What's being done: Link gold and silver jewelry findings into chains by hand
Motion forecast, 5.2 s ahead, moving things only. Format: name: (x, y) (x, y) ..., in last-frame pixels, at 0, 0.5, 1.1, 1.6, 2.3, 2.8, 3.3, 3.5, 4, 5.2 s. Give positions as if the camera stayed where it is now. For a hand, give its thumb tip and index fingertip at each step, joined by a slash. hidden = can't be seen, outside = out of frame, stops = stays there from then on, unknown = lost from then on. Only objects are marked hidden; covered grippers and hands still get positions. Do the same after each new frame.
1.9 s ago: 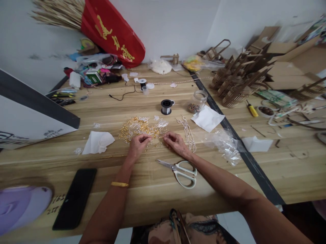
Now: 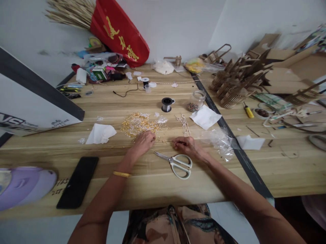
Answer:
gold beaded chain: (163, 141) (164, 141) (165, 139) (165, 139) (158, 145) (157, 147) (154, 151) (152, 151) (150, 150) (139, 149)
white-handled scissors: (176, 163) (176, 163) (176, 163) (176, 163) (176, 163) (176, 163) (173, 163) (176, 165) (183, 166) (183, 164)
left hand: (153, 140)/(155, 142) (153, 136)/(154, 138) (160, 130)/(161, 131) (146, 130)/(147, 130) (160, 162)/(162, 159) (157, 166)/(158, 170) (143, 162)/(147, 162) (140, 162)/(143, 160) (135, 161)/(137, 159) (120, 156)/(120, 159)
right hand: (177, 145)/(172, 144) (177, 147)/(175, 148) (176, 149)/(175, 149) (175, 149)/(174, 150) (161, 164)/(159, 164) (160, 170)/(158, 170) (176, 166)/(169, 157) (180, 167)/(172, 158) (179, 159)/(180, 158) (156, 145)/(154, 144)

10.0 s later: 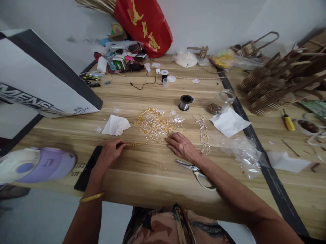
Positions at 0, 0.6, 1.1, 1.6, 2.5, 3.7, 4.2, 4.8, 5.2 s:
gold beaded chain: (145, 143) (145, 143) (145, 143) (145, 143) (149, 124) (152, 105) (158, 104) stops
left hand: (125, 144)/(126, 145) (127, 144)/(126, 145) (128, 145)/(128, 146) (129, 144)/(128, 144) (146, 110)/(142, 108) (148, 96)/(145, 94) (152, 97)/(149, 93) (155, 99)/(152, 95) (157, 99)/(154, 94)
right hand: (169, 146)/(165, 141) (169, 147)/(165, 141) (169, 147)/(165, 141) (169, 146)/(165, 141) (172, 210)/(162, 179) (152, 156)/(142, 140) (164, 161)/(153, 148) (159, 137)/(148, 131) (159, 140)/(152, 129)

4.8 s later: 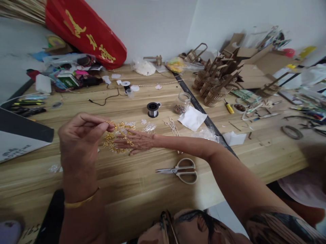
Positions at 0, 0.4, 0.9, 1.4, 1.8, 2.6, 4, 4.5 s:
gold beaded chain: (118, 127) (117, 127) (114, 127) (142, 131) (150, 131) (151, 127) (132, 134) (146, 135)
white-handled scissors: (179, 171) (179, 171) (180, 169) (179, 174) (172, 188) (165, 191) stops
left hand: (110, 124)/(104, 121) (112, 123)/(107, 120) (109, 123)/(105, 121) (136, 123)/(134, 122) (148, 121)/(146, 121) (148, 113)/(145, 112) (127, 124)/(125, 123) (144, 130)/(141, 129)
right hand: (134, 153)/(121, 151) (134, 157)/(124, 148) (160, 178)/(159, 174) (184, 175)/(178, 172) (180, 187)/(170, 184) (161, 149)/(160, 146) (144, 161)/(141, 147) (146, 138)/(141, 125)

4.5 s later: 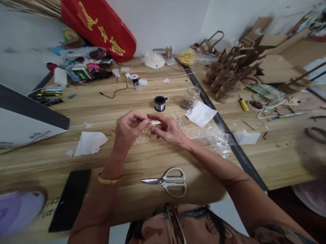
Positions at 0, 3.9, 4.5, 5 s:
gold beaded chain: (151, 127) hidden (155, 119) (169, 117)
left hand: (149, 122)/(146, 120) (181, 99)/(187, 96) (155, 126)/(157, 119) (168, 145)/(169, 130)
right hand: (151, 129)/(147, 116) (142, 122)/(143, 126) (156, 102)/(154, 106) (177, 96)/(171, 101)

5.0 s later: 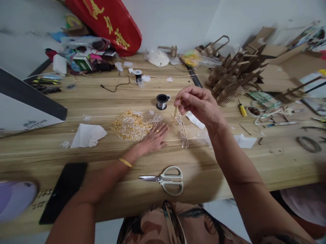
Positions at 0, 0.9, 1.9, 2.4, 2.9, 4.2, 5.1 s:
gold beaded chain: (175, 114) (177, 118) (170, 110) (160, 125) (160, 126) (162, 124) (161, 127)
left hand: (168, 143)/(170, 129) (161, 129)/(160, 117) (156, 118)/(155, 108) (150, 132)/(153, 129) (153, 136)/(159, 129) (151, 136)/(154, 131) (153, 147)/(157, 139)
right hand: (187, 93)/(178, 98) (188, 101)/(182, 105) (178, 87)/(173, 92) (160, 136)/(157, 137) (164, 131)/(162, 133) (158, 141)/(156, 141) (158, 150)/(156, 147)

